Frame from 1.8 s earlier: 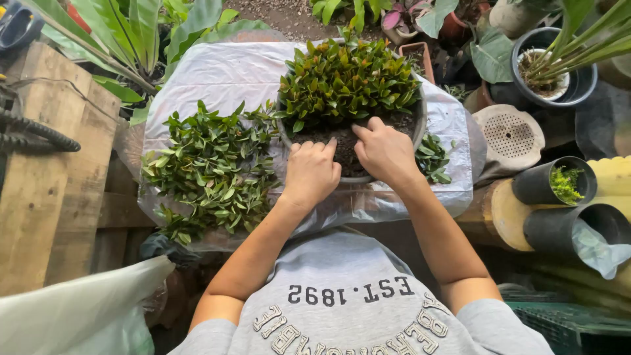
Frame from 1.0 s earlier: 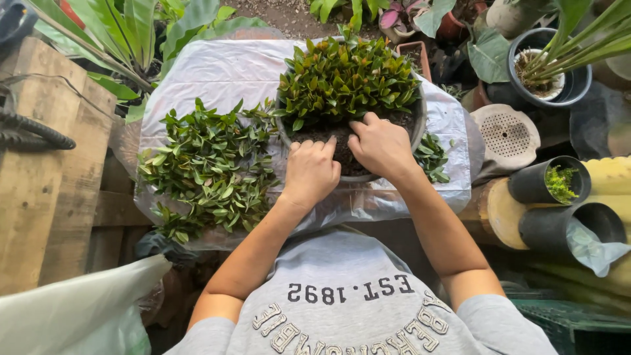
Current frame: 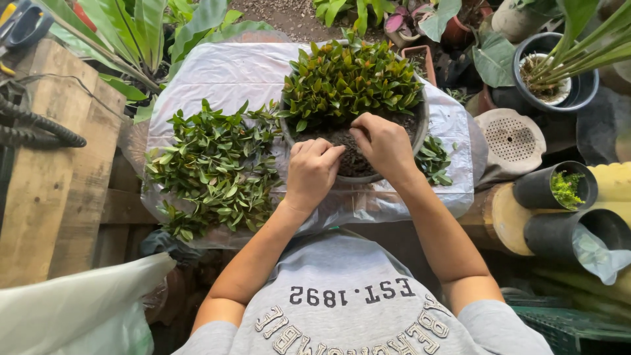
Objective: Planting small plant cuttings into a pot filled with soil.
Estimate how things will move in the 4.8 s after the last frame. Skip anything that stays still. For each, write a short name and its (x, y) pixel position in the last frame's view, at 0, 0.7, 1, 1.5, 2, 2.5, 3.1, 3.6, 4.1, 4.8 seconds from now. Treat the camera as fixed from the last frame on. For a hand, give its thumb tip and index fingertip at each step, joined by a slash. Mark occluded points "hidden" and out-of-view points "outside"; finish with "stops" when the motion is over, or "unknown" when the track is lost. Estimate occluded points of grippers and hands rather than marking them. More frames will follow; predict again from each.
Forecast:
blue-handled scissors: (22, 28) (22, 28) (22, 28) (29, 30) (297, 63) (410, 74) (397, 44) (390, 41) stops
left hand: (339, 158)/(342, 149) (320, 141)/(326, 121) (197, 64)/(213, 75) (48, 11)/(70, 5) (323, 98)/(335, 103) (402, 148)/(399, 135) (357, 24)/(352, 12) (358, 22)/(356, 19) stops
right hand: (351, 130)/(355, 126) (347, 142)/(350, 136) (354, 144)/(353, 128) (353, 137)/(352, 124) (351, 109)/(350, 78) (417, 104)/(426, 83) (393, 72)/(419, 53) (388, 66)/(414, 51) stops

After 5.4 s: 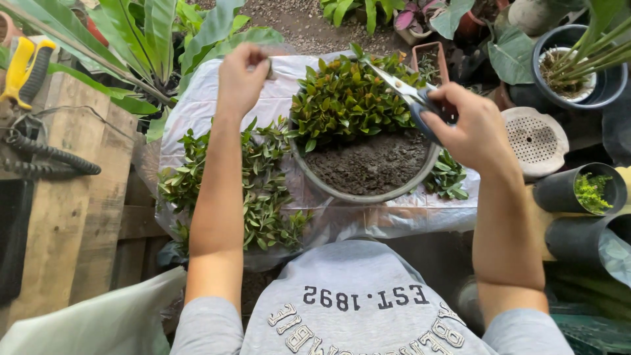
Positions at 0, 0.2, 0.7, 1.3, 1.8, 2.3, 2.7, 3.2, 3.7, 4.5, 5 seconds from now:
blue-handled scissors: (414, 97) (421, 112) (486, 127) (349, 138) (250, 82) (257, 88) stops
left hand: (265, 62)/(267, 60) (263, 126)/(270, 121) (437, 218)/(436, 215) (350, 150)/(346, 134) (243, 65)/(251, 60) (340, 38)/(352, 24) (348, 41)/(358, 39) (355, 49)/(350, 45) (355, 48)/(350, 45) (357, 40)/(361, 32) (390, 44)/(407, 25)
right hand: (425, 116)/(432, 96) (437, 138)/(440, 123) (488, 145)/(493, 134) (361, 162)/(369, 140) (367, 131)/(359, 116) (414, 48)/(405, 33) (381, 50)/(367, 47) (371, 54)/(362, 56) (365, 54)/(365, 62) (396, 39)/(383, 39) (414, 49)/(410, 54)

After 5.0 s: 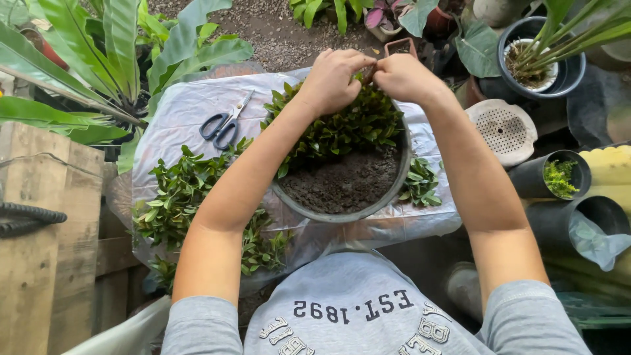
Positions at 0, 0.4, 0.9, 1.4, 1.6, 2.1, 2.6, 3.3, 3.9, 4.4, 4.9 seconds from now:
left hand: (355, 77)/(369, 57) (357, 80)/(356, 77) (356, 81)/(355, 79) (356, 80)/(355, 77) (356, 80)/(354, 78) (395, 143)/(406, 127) (386, 136)/(389, 114) (385, 158)/(398, 132) (259, 178)/(257, 164) (270, 162)/(271, 146) (278, 154)/(278, 148)
right hand: (380, 75)/(377, 78) (375, 84)/(364, 82) (369, 92)/(368, 97) (361, 86)/(366, 86) (358, 86)/(364, 86) (419, 105)/(411, 98) (410, 141)/(413, 130) (396, 151)/(400, 133) (354, 190)/(347, 180) (297, 192)/(293, 182) (296, 183)/(305, 185)

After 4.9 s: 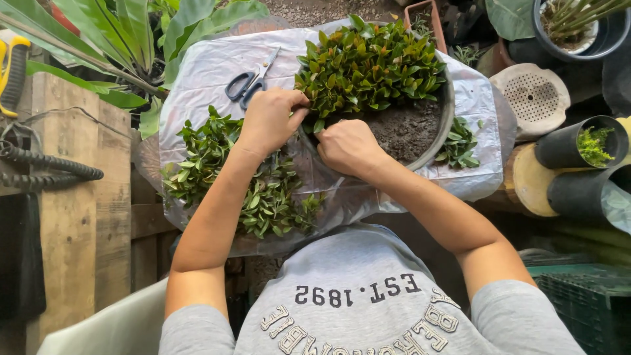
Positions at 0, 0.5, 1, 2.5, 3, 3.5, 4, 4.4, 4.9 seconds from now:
left hand: (306, 112)/(305, 106) (304, 113)/(303, 108) (295, 116)/(293, 109) (343, 160)/(333, 145) (349, 165)/(344, 143) (360, 156)/(352, 132) (359, 151)/(349, 134) (358, 159)/(355, 144) (269, 149)/(260, 131)
right hand: (322, 144)/(332, 147) (319, 145)/(327, 147) (323, 146)/(330, 148) (352, 145)/(343, 131) (384, 130)/(375, 119) (380, 129)/(376, 121) (363, 130)/(364, 129) (363, 132)/(358, 124) (362, 141)/(370, 140)

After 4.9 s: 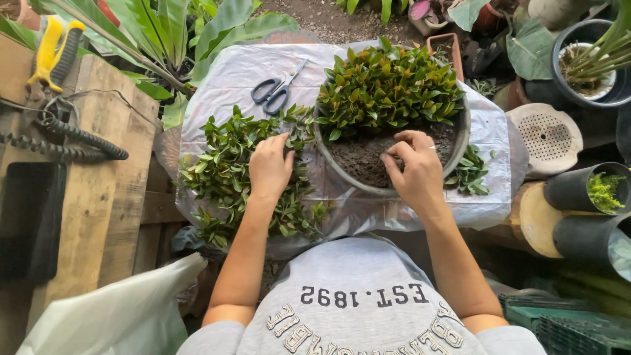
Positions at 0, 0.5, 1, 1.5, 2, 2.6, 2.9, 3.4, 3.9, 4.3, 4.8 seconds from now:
small leafy plant cutting: hidden (289, 148) (355, 141) (351, 140) (352, 138) (357, 142) (365, 150) (366, 153) (359, 145) (363, 148) (353, 138)
left hand: (293, 152)/(286, 135) (299, 155)/(294, 141) (359, 142)/(358, 135) (355, 141)/(355, 136) (355, 144)/(353, 136) (361, 149)/(358, 137) (372, 158)/(370, 146) (369, 159)/(370, 150) (361, 149)/(361, 141) (363, 154)/(363, 145) (356, 141)/(353, 136)
right hand: (385, 154)/(393, 154) (398, 153)/(395, 148) (397, 146)/(396, 137) (391, 147)/(395, 144) (426, 140)/(420, 136) (477, 159)/(472, 146) (392, 165)/(396, 152) (387, 148)/(385, 139) (399, 145)/(396, 138) (379, 154)/(379, 142) (396, 148)/(393, 144)

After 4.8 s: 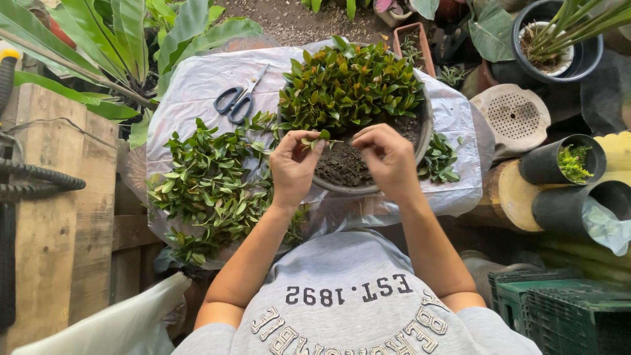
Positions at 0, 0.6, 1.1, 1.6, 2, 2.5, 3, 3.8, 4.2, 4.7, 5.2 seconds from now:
small leafy plant cutting: (318, 139) (322, 144) (341, 161) (357, 153) (401, 130) (391, 116) (373, 118) (363, 116) (361, 116) (362, 115) hidden
left hand: (322, 142)/(318, 137) (331, 147)/(327, 143) (344, 164)/(344, 153) (353, 158)/(353, 148) (351, 161)/(358, 145) (344, 139)/(353, 117) (342, 138)/(352, 117) (340, 139)/(352, 118) (341, 138)/(351, 118) (341, 137)/(351, 117) (344, 142)/(355, 115)
right hand: (361, 145)/(358, 141) (362, 140)/(362, 137) (449, 154)/(446, 145) (366, 166)/(370, 153) (390, 140)/(399, 124) (385, 116)/(387, 110) (379, 118)/(373, 112) (371, 115)/(366, 111) (368, 117)/(364, 113) (368, 117)/(366, 113) (393, 124)/(391, 113)

